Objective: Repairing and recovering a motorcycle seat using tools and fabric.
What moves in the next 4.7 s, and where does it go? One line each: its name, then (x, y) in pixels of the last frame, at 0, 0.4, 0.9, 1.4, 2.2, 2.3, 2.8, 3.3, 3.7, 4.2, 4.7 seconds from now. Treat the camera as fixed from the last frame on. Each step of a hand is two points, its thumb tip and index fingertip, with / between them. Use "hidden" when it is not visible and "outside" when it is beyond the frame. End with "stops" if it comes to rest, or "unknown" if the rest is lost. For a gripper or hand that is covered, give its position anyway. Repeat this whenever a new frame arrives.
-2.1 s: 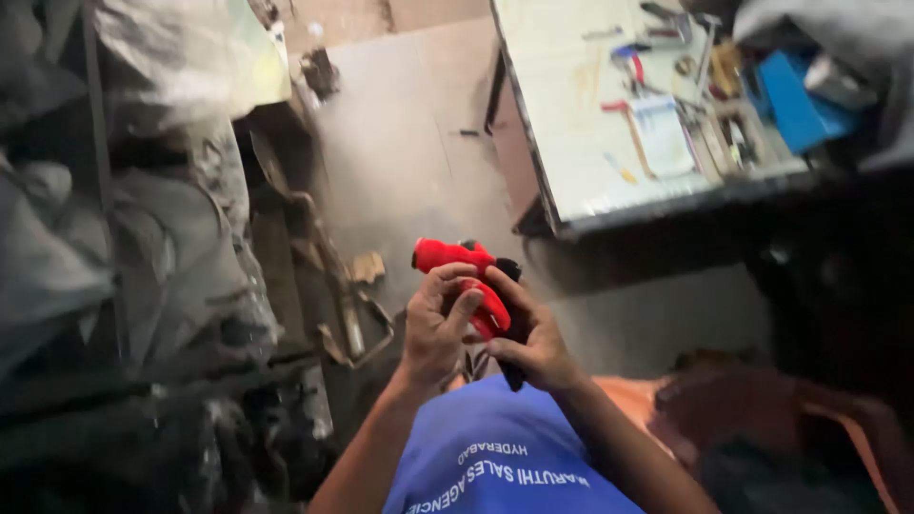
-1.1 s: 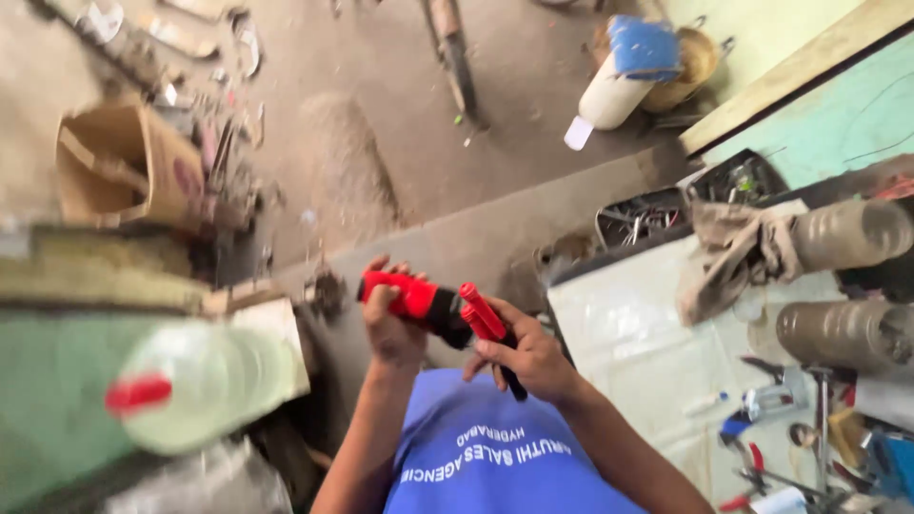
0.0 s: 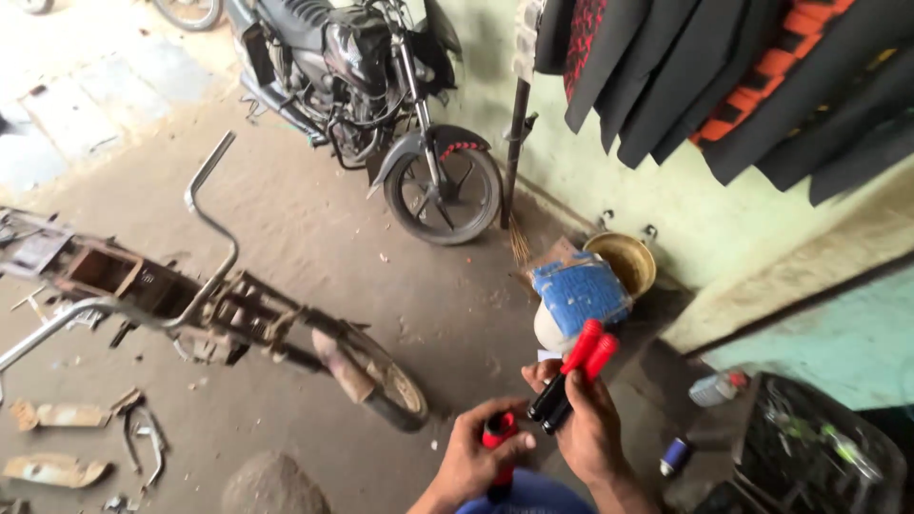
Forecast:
pair of thick red-black handlebar grip covers: (500, 450) (420, 264) (348, 67) outside outside outside outside outside outside outside outside
pair of thin red-black lever sleeves: (573, 377) (479, 245) (399, 78) outside outside outside outside outside outside outside outside
left hand: (534, 435)/(525, 405) (442, 243)/(441, 237) (362, 49)/(359, 45) outside outside outside outside outside outside outside outside
right hand: (575, 372)/(557, 359) (471, 212)/(468, 209) (403, 14)/(403, 14) outside outside outside outside outside outside outside outside

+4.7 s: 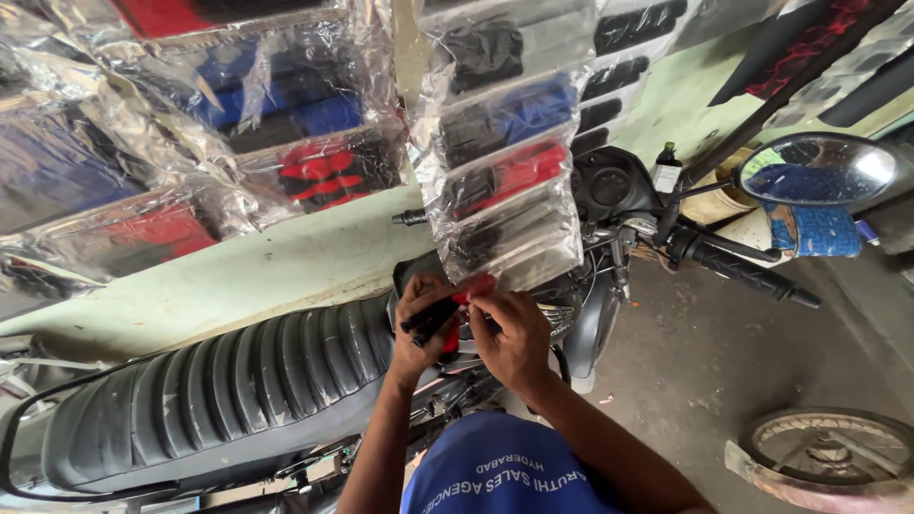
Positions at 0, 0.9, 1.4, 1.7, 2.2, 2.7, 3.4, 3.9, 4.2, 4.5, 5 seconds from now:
pair of thick red-black handlebar grip covers: (448, 340) (444, 351) (439, 353) (418, 370) hidden hidden (334, 446) (310, 443) (199, 452) (188, 474) (178, 498)
pair of thin red-black lever sleeves: (448, 306) (437, 313) (450, 302) (449, 302) (477, 286) (513, 280) (457, 194) stops
clear plastic pouch strip of lever sleeves: (503, 140) (478, 151) (478, 155) (476, 153) (475, 159) (482, 155) (428, 149) stops
left hand: (457, 315)/(457, 287) (434, 323)/(429, 308) (447, 322)/(437, 299) (439, 344)/(410, 317) (435, 328)/(424, 301) (443, 322)/(443, 309) (310, 413)/(313, 423) (251, 433)/(252, 433) (81, 472)/(118, 449) (94, 476)/(104, 469) (100, 506)/(96, 499)
right hand: (474, 307)/(476, 298) (447, 318)/(452, 309) (451, 319)/(456, 311) (453, 316)/(456, 307) (444, 325)/(448, 315) (450, 324)/(452, 315) unknown

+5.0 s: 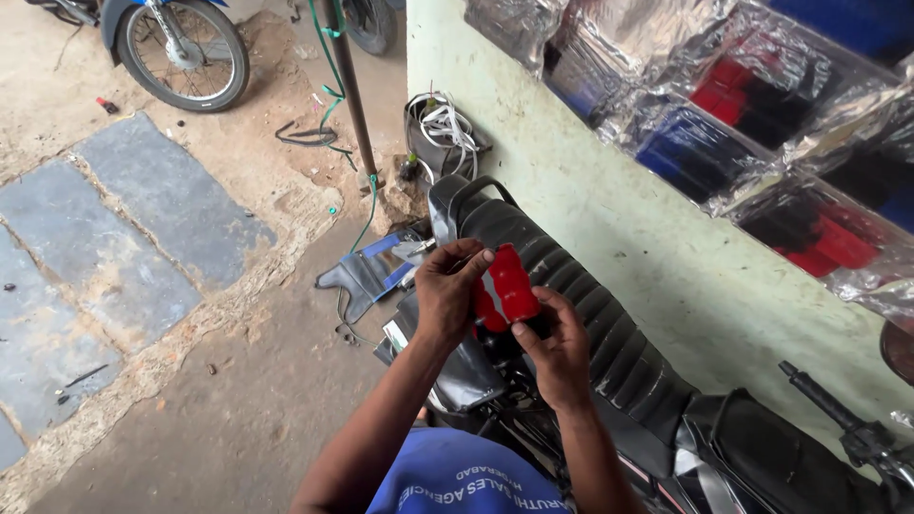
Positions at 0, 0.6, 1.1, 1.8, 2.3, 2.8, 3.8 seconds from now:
pair of thick red-black handlebar grip covers: (508, 298) (524, 281) (605, 283) (662, 309) (735, 84) (679, 93) (658, 31)
clear plastic pouch strip of grip covers: (607, 50) (607, 50) (607, 50) outside outside outside outside
left hand: (486, 255)/(479, 247) (500, 234)/(506, 241) (605, 208)/(598, 216) (695, 45)/(696, 39) (649, 55)/(642, 63) (648, 38)/(647, 31) (662, 51)/(665, 46)
right hand: (519, 326)/(533, 290) (537, 338)/(557, 313) (603, 333)/(597, 330) (669, 331)/(677, 316) (722, 119)/(725, 103) (684, 123)/(682, 125) (663, 80)/(671, 67)

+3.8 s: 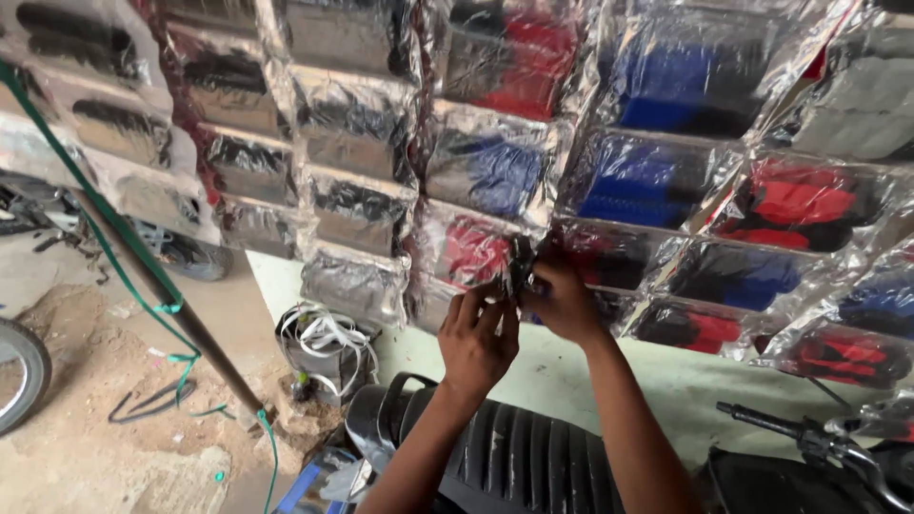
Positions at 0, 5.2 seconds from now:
left hand: (506, 304)/(507, 302) outside

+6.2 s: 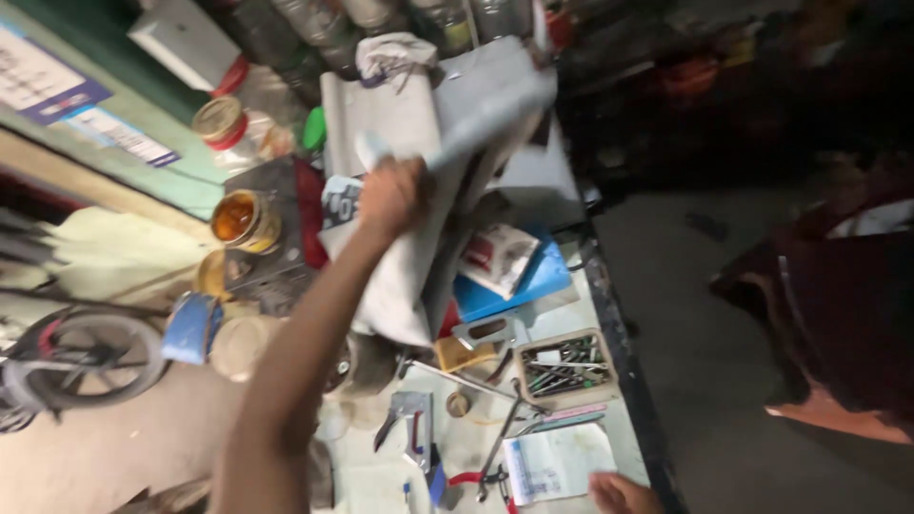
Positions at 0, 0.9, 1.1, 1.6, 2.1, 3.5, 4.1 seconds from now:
stack of black and grey patterned seat fabric sheets: (428, 200) (282, 146) (207, 191) (361, 223) (426, 246) (470, 229) (478, 215)
left hand: (426, 187)/(417, 179) outside (99, 150)/(76, 142) (176, 347)/(169, 343) (229, 387)/(231, 390) (288, 274)/(282, 274) (366, 280)/(345, 240)
right hand: (592, 510)/(590, 500) (403, 107)/(368, 113) (411, 102)/(390, 103) (501, 149)/(498, 133) (526, 245)/(528, 247) (523, 259)/(553, 259) (578, 311)/(582, 317)

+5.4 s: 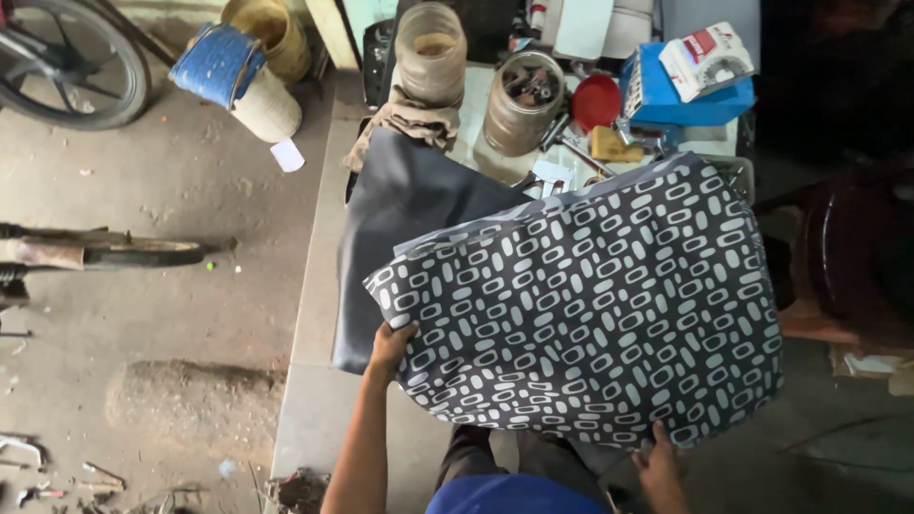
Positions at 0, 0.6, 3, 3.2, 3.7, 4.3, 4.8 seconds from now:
stack of black and grey patterned seat fabric sheets: (578, 303) (526, 297) (492, 309) (503, 301) (516, 294) (505, 311) (502, 297)
left hand: (416, 323)/(414, 319) (346, 298)/(352, 298) (282, 348)/(291, 330) (307, 310)/(298, 314) (329, 281)/(332, 271) (301, 322)/(307, 318) (298, 303)/(305, 285)
right hand: (655, 420)/(653, 432) (629, 409)/(675, 426) (675, 311)/(678, 320) (688, 325)/(688, 326) (677, 331)/(671, 328) (678, 348)/(680, 342) (682, 337)/(680, 332)

